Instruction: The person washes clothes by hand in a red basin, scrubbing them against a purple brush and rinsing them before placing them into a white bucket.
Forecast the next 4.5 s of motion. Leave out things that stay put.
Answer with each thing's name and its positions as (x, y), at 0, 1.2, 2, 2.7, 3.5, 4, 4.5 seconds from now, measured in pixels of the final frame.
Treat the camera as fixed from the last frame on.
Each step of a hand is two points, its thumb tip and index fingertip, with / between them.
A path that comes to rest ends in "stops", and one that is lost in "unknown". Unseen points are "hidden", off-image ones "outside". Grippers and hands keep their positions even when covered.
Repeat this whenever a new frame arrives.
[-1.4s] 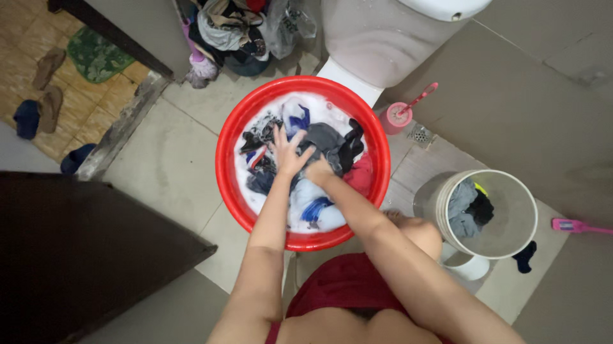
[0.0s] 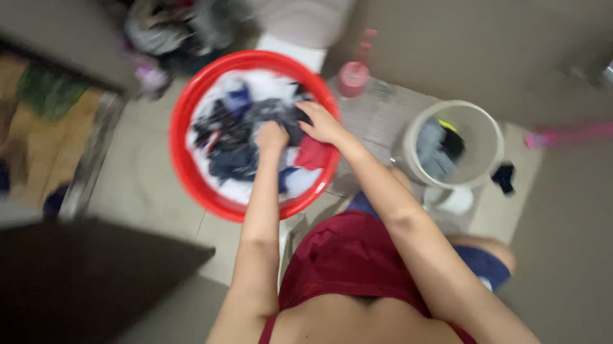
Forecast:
small dark navy garment: (504, 178) (504, 178) (535, 204) (491, 192) (352, 145) (295, 139) (335, 174)
dark gray garment: (278, 117) hidden hidden hidden (303, 119) stops
left hand: (285, 130)/(276, 129) (562, 212)/(573, 202) (537, 204)/(537, 193) (471, 179)/(475, 188) (341, 129)/(332, 134) (308, 155)/(297, 136) (325, 119)/(319, 118)
right hand: (302, 127)/(298, 105) (549, 221)/(565, 216) (527, 194)/(533, 197) (495, 199)/(500, 190) (355, 151)/(358, 129) (314, 163)/(309, 148) (351, 130)/(353, 112)

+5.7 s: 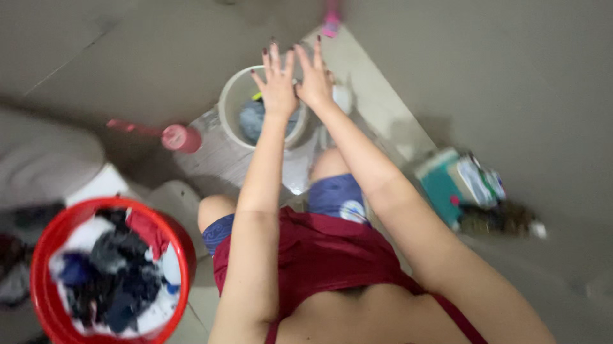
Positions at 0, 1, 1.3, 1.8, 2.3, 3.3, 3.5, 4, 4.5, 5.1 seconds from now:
small dark navy garment: (142, 283) (142, 283) (142, 283) (142, 283) (142, 283) (147, 310) outside outside stops
dark gray garment: (117, 250) (117, 250) (117, 250) (117, 250) (117, 250) (117, 250) (117, 250) (117, 250) (141, 230) (144, 237)
left hand: (292, 88)/(291, 55) (192, 235)/(139, 237) (223, 263)/(175, 261) (214, 258)/(170, 250) (210, 251)/(169, 247) (202, 231)/(199, 228) (212, 247)/(206, 245) (193, 249)/(155, 264) (172, 246)/(159, 254) (220, 259)/(185, 253)
right hand: (298, 86)/(299, 52) (194, 215)/(162, 200) (221, 233)/(183, 206) (212, 205)/(174, 191) (210, 214)/(171, 194) (213, 230)/(194, 224) (226, 238)/(206, 229) (218, 223)/(205, 220) (171, 235)/(125, 215) (139, 230)/(129, 218)

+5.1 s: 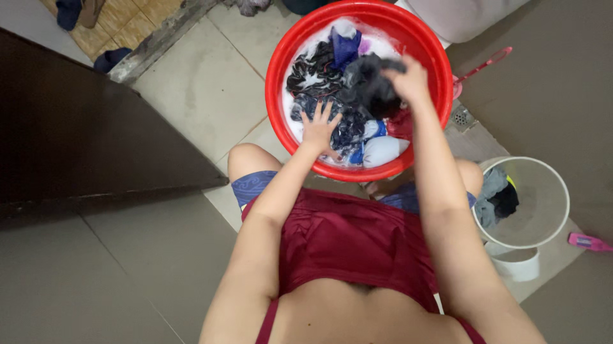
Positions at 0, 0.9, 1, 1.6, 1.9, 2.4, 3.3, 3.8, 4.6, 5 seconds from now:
purple scrub brush: hidden hidden hidden hidden hidden (396, 62) (424, 30) (400, 61) (396, 49) (398, 86)
dark gray garment: (369, 78) (374, 59) (371, 65) (354, 92) (354, 92) (354, 92) (377, 62) (377, 61) (352, 56) (352, 56)
left hand: (337, 151)/(339, 115) (305, 84)/(302, 59) (321, 95)/(322, 62) (323, 93)/(321, 75) (329, 80)/(323, 67) (337, 87)/(335, 68) (394, 67)/(390, 46) (384, 69)/(381, 40) (380, 133)/(388, 113) (375, 129)/(387, 115)
right hand: (383, 74)/(391, 62) (383, 90)/(401, 66) (375, 97)/(386, 73) (383, 95)/(376, 92) (379, 66)/(391, 50) (388, 78)/(407, 70) (404, 50)/(440, 17) (388, 75)/(410, 53) (390, 68)/(406, 35) (391, 100)/(409, 73)

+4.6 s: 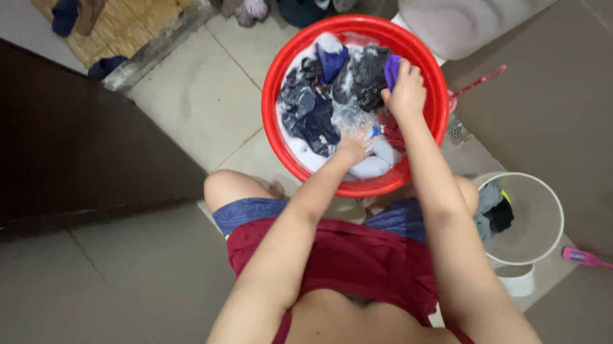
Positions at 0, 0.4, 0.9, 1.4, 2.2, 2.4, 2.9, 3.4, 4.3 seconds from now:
purple scrub brush: (393, 74) (394, 109) (388, 101) (387, 132) (391, 120) (394, 121) (412, 80) (390, 111) (336, 103)
red garment with white trim: (393, 132) (393, 132) (393, 132) (387, 119) (349, 214) (349, 188) (348, 177) (333, 113) (311, 130)
left hand: (375, 154)/(383, 134) (370, 150)/(382, 136) (335, 182)/(340, 154) (346, 170)/(337, 152) (348, 130)/(351, 126) (348, 115)/(359, 113) (321, 66)/(327, 73) (303, 123)/(296, 120) (278, 117)/(303, 116)
right hand: (387, 92)/(404, 61) (387, 123)/(406, 98) (381, 115)/(385, 84) (375, 130)/(401, 117) (383, 108)/(389, 105) (388, 106)/(387, 100) (412, 67)/(420, 59) (376, 114)/(409, 97) (331, 121)/(343, 82)

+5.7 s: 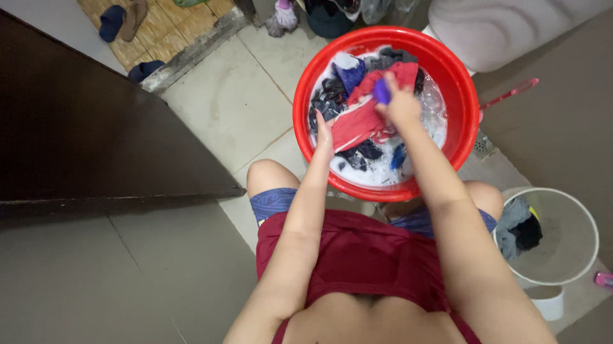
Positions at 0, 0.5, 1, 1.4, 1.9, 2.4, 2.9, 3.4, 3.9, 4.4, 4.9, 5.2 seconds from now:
purple scrub brush: (383, 94) (387, 85) (419, 98) (395, 100) (388, 124) (468, 89) (457, 72) (422, 93) (406, 86) (370, 101) (359, 122) (381, 99)
red garment with white trim: (366, 110) (366, 113) (371, 102) (367, 102) (374, 119) (387, 115) (389, 112) (379, 110) (372, 118) (381, 111) (386, 109) (369, 116)
left hand: (315, 110)/(344, 114) (317, 109)/(342, 115) (336, 112)/(335, 110) (338, 115)/(337, 109) (358, 116)/(359, 112) (386, 89)/(383, 87) (353, 116)/(348, 112) (357, 126)/(355, 112) (347, 117)/(349, 117) (336, 108)/(347, 121) stops
right hand: (373, 108)/(381, 72) (375, 106)/(384, 68) (414, 90)/(427, 83) (397, 83)/(398, 93) (395, 120)/(381, 107) (503, 69)/(456, 49) (463, 61)/(468, 58) (410, 91)/(435, 91) (397, 101)/(415, 68) (375, 121)/(386, 80) (369, 129)/(375, 91) (378, 120)/(388, 82)

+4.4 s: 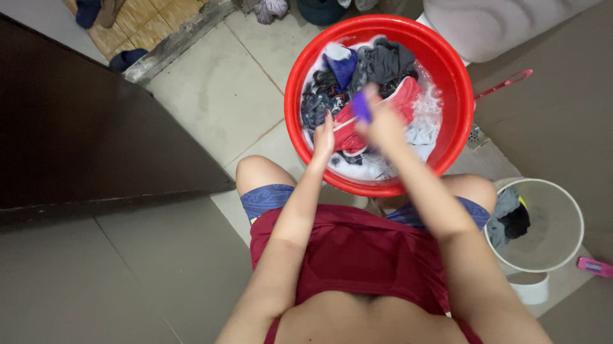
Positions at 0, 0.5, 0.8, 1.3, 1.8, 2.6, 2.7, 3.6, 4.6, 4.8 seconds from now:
purple scrub brush: (362, 108) (350, 130) (373, 106) (352, 124) (424, 96) (364, 112) (396, 109) (423, 96) (424, 119) (424, 119)
red garment with white trim: (374, 117) (379, 114) (361, 121) (387, 112) (370, 118) (356, 125) (357, 123) (367, 108) (370, 71) (361, 75)
left hand: (327, 113)/(339, 125) (323, 113)/(338, 125) (325, 114)/(339, 125) (328, 111)/(340, 122) (337, 118)/(339, 115) (317, 120)/(323, 125) (317, 120)/(323, 126) (349, 78)/(336, 64) (329, 103)/(327, 90) (291, 86)/(292, 70)
right hand: (367, 128)/(378, 87) (360, 137)/(367, 97) (370, 128)/(380, 88) (360, 137)/(367, 98) (413, 94)/(443, 59) (359, 129)/(358, 104) (383, 114)/(386, 88) (413, 94)/(429, 69) unknown

